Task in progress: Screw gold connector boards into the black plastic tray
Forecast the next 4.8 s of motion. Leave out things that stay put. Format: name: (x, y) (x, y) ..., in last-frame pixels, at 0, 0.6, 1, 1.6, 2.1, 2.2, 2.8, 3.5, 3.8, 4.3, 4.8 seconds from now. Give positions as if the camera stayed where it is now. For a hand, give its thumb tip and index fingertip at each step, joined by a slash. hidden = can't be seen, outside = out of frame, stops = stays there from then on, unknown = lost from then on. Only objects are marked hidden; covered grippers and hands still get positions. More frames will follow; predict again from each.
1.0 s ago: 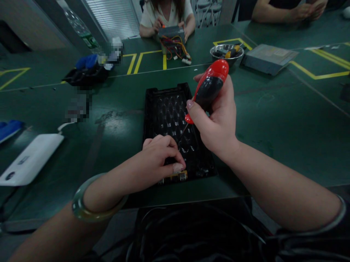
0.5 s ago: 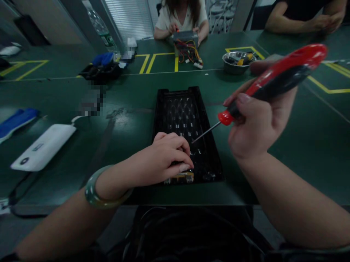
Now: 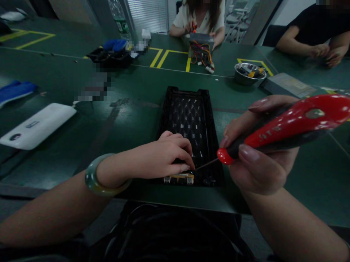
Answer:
red and black screwdriver: (276, 133) (259, 136) (245, 124) (250, 128) (273, 113) (261, 113) (226, 119) (221, 120) (219, 120) (258, 113) (240, 115)
left hand: (188, 167)/(193, 172) (189, 168)/(193, 172) (191, 173)/(195, 173) (191, 173)/(191, 172) (180, 147)/(184, 148) (172, 150)/(173, 151) (172, 160)/(173, 162) (171, 159)/(173, 162) (171, 158)/(172, 162) (173, 156)/(176, 157) (174, 157)/(176, 158)
right hand: (235, 150)/(246, 126) (258, 179)/(239, 115) (247, 154)/(237, 86) (217, 168)/(249, 84) (279, 111)/(286, 73) (260, 113)/(277, 81) (225, 121)/(231, 96) (215, 123)/(224, 99) (212, 125)/(222, 99) (269, 101)/(265, 88) (249, 95)/(241, 97)

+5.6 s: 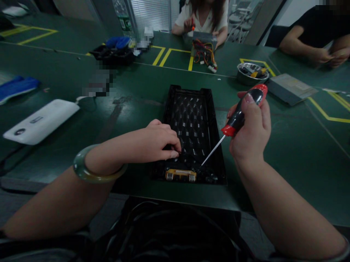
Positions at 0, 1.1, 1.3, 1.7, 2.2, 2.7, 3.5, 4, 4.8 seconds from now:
red and black screwdriver: (241, 114) (282, 135) (304, 145) (274, 115) (267, 114) (264, 115) (266, 122) (327, 113) (198, 132)
left hand: (177, 154)/(178, 155) (200, 176)/(200, 172) (200, 176)/(199, 172) (202, 179)/(199, 171) (201, 179)/(199, 170) (202, 178)/(200, 171) (202, 177)/(200, 172) (203, 181)/(203, 170) (186, 117)/(186, 122)

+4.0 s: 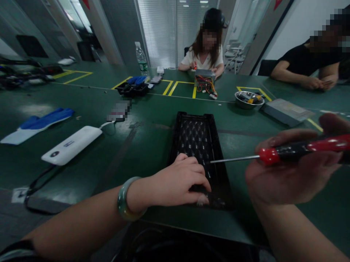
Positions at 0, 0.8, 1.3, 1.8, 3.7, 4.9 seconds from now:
red and black screwdriver: (298, 151) (203, 154) (334, 196) stops
black plastic tray: (197, 154) (197, 154) (197, 154) (198, 157) (344, 194) hidden
left hand: (211, 205)/(210, 194) (192, 142)/(193, 146) (175, 127)/(178, 124) (170, 123)/(169, 122) (173, 127)/(172, 125) (174, 127)/(172, 126)
right hand: (311, 144)/(326, 124) (208, 153)/(195, 154) (211, 147)/(199, 141) (214, 145)/(216, 141) outside unknown

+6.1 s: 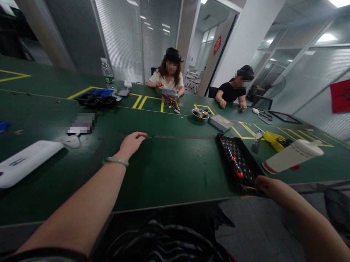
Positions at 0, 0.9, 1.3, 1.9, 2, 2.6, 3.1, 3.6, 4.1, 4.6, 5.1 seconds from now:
right hand: (260, 187)/(257, 188) (253, 179)/(250, 178) (246, 184)/(248, 189) (258, 183)/(254, 181) (254, 177)/(251, 177) (257, 182)/(254, 181) (240, 182)/(240, 185) (240, 183)/(240, 186) (249, 175)/(248, 177) (241, 183)/(238, 181) (241, 182)/(241, 181)

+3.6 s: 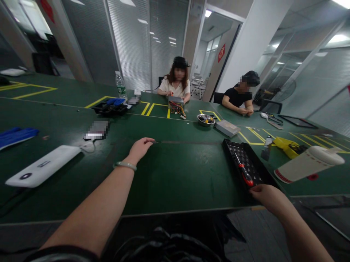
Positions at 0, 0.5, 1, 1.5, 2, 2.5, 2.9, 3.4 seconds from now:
right hand: (250, 191)/(249, 196) (260, 184)/(259, 185) (251, 192)/(248, 190) (251, 191)/(251, 190) (257, 195)/(250, 192) (255, 195)/(250, 196) (255, 194)/(249, 195) (256, 194)/(249, 192)

